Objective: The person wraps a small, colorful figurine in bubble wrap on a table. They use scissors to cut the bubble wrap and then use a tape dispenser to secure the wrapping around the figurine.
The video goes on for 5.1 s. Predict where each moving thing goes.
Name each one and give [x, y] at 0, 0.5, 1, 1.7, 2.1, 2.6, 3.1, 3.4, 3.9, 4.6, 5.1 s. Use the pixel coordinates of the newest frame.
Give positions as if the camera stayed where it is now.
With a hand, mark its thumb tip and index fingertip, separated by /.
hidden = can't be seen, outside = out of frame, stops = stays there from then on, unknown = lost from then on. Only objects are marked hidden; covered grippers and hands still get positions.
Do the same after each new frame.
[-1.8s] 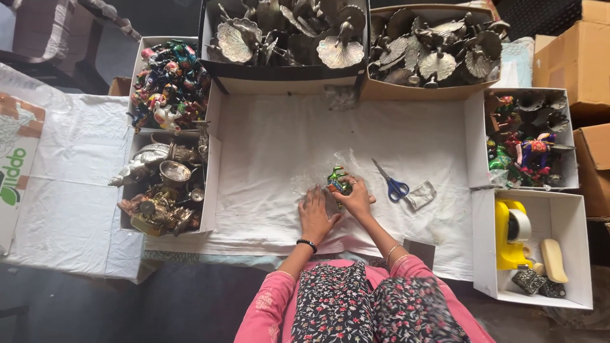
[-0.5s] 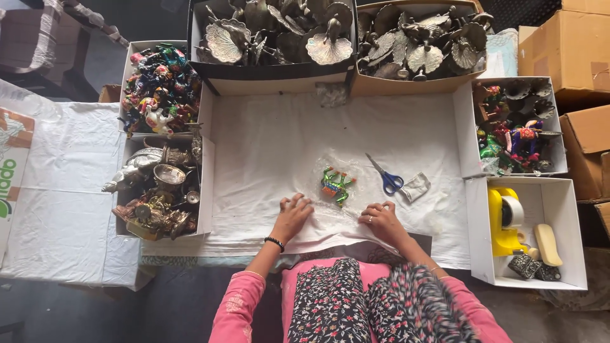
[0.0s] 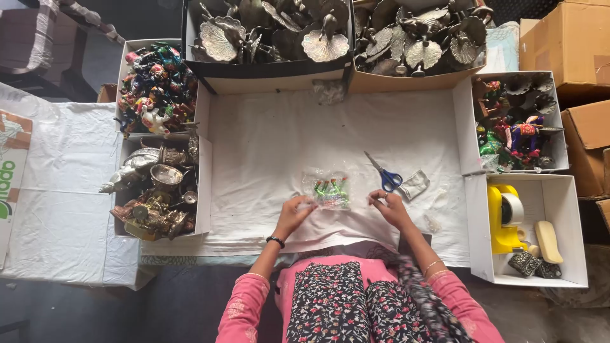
small green painted figurine: [331, 191] [331, 191] [331, 191] [331, 191] [331, 191] [331, 191] [331, 191] [330, 191] [334, 193] [341, 198] [345, 198]
clear bubble wrap sheet: [327, 191] [326, 188] [331, 189] [336, 199] [335, 200] [328, 196] [329, 196] [330, 194] [331, 195] [335, 195] [339, 196]
left hand: [315, 207]/[314, 202] [312, 194]/[306, 191] [312, 211]/[312, 205] [303, 226]/[306, 227] [299, 225]/[311, 220] [309, 217]/[311, 217] [320, 236]/[322, 234] [320, 216]/[313, 205] [322, 221]/[312, 195] [325, 229]/[317, 212] [323, 198]/[321, 193]
right hand: [369, 201]/[368, 200] [350, 192]/[356, 178] [360, 175]/[346, 162] [379, 198]/[375, 196] [380, 202]/[367, 200] [345, 191]/[345, 188] [358, 206]/[354, 203] [345, 196]/[352, 196] [350, 201]/[353, 200] [358, 203]/[358, 206] [364, 214]/[364, 200]

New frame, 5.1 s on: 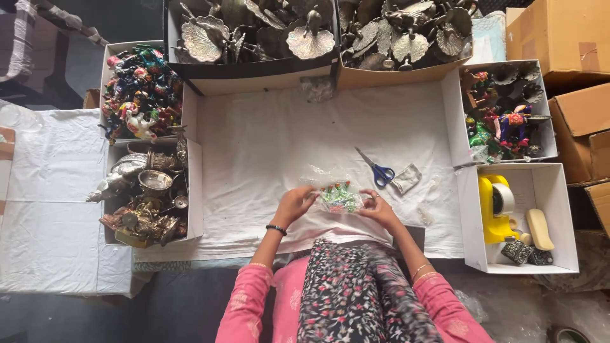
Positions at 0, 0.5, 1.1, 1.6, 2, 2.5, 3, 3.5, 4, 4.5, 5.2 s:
small green painted figurine: [338, 197] [340, 196] [343, 196] [333, 197] [339, 200] [341, 210] [340, 206] [342, 198] [332, 178] stops
clear bubble wrap sheet: [334, 193] [335, 193] [334, 187] [334, 195] [339, 201] [340, 209] [336, 203] [338, 196] [329, 177] stops
left hand: [317, 196]/[315, 191] [309, 190]/[305, 190] [333, 207]/[336, 194] [328, 197]/[328, 191] [332, 191]/[339, 187] [323, 213]/[329, 208] [332, 222]/[331, 204] [331, 216]/[330, 200] [326, 197]/[321, 180] stops
right hand: [359, 210]/[359, 196] [364, 194]/[366, 194] [353, 181]/[365, 174] [348, 194]/[347, 190] [355, 202]/[352, 202] [355, 206]/[349, 203] [465, 226]/[462, 219] [515, 240]/[520, 236] [500, 233]/[501, 235] [502, 246]/[508, 245] [506, 260]/[514, 260]

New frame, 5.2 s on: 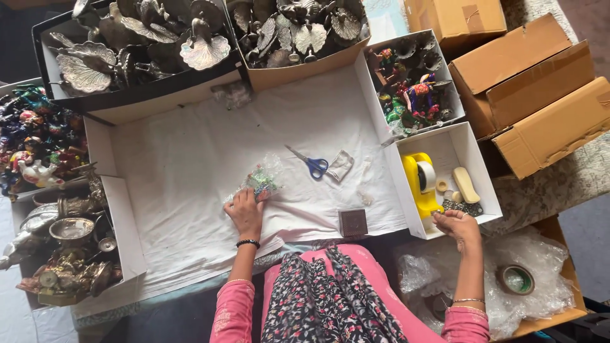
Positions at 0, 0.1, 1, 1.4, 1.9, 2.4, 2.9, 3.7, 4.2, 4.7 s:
right hand: [437, 214]/[444, 212] [437, 216]/[445, 214] [434, 207]/[447, 196] [424, 206]/[446, 190] [422, 204]/[434, 195] [424, 205]/[423, 204] [427, 206]/[424, 205] [424, 203]/[429, 201] [435, 189]/[449, 183] [290, 156]/[271, 163]

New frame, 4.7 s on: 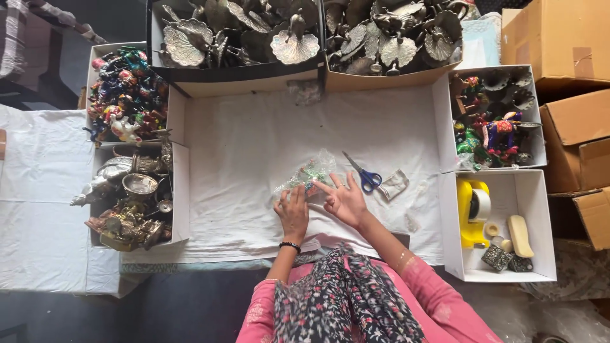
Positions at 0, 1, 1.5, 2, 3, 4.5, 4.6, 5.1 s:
small green painted figurine: [313, 182] [312, 183] [313, 180] [316, 179] [312, 183] [316, 163] stops
clear bubble wrap sheet: [311, 176] [313, 175] [314, 176] [315, 177] [307, 183] [315, 162] stops
yellow tape dispenser: [474, 212] [474, 212] [474, 212] [471, 211] [506, 217] [394, 133] stops
left hand: [307, 204]/[302, 184] [310, 203]/[308, 181] [309, 203]/[312, 182] [304, 209]/[321, 191] [303, 195]/[301, 201] [328, 202]/[327, 199] [328, 203]/[328, 200] [326, 213]/[330, 202]
right hand: [353, 169]/[330, 171] [347, 168]/[328, 175] [401, 180]/[388, 170] [459, 220]/[486, 216] [506, 242]/[540, 232] [332, 180]/[333, 172] [333, 181]/[334, 173] [329, 191]/[324, 180]

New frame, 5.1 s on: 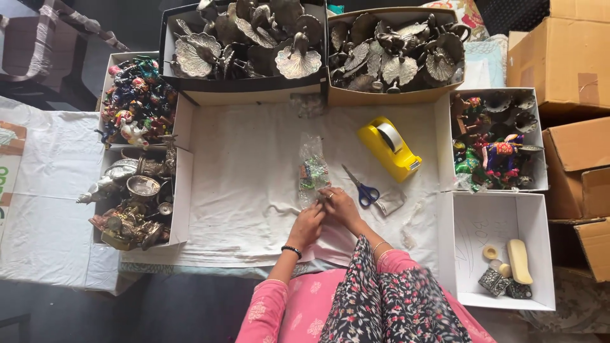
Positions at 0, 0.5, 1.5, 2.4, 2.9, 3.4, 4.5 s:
left hand: [320, 223]/[324, 212] [294, 202]/[303, 195] [313, 208]/[316, 195] [313, 200]/[313, 187] [310, 189]/[307, 180] [311, 193]/[311, 189] [314, 189]/[312, 187]
right hand: [324, 201]/[319, 190] [330, 202]/[318, 192] [322, 193]/[318, 191] [319, 193]/[317, 189] [321, 192]/[321, 189] [321, 188]/[321, 186] [409, 161]/[413, 156]

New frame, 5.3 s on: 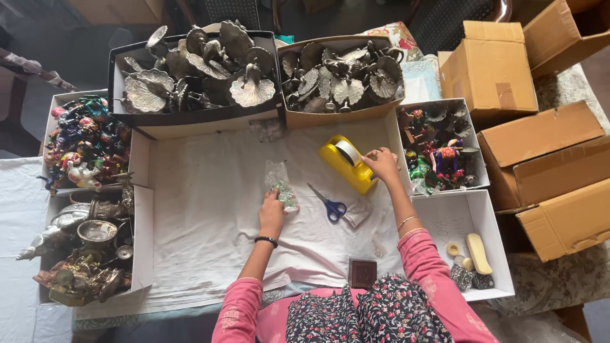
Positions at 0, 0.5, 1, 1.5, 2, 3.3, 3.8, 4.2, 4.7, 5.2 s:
left hand: [284, 211]/[282, 210] [284, 207]/[282, 208] [284, 208]/[282, 208] [283, 206]/[282, 206] [283, 208]/[282, 208] [283, 210]/[282, 211] [284, 209]/[282, 209] [281, 207]/[281, 206] [279, 201]/[282, 188] [280, 204]/[283, 184]
right hand: [363, 158]/[366, 156] [357, 162]/[360, 154] [355, 155]/[354, 148] [356, 154]/[358, 153] [362, 164]/[366, 163] [378, 180]/[377, 181] [376, 178]/[377, 177] [375, 178]/[375, 177] [312, 217]/[312, 196] [281, 205]/[282, 186]

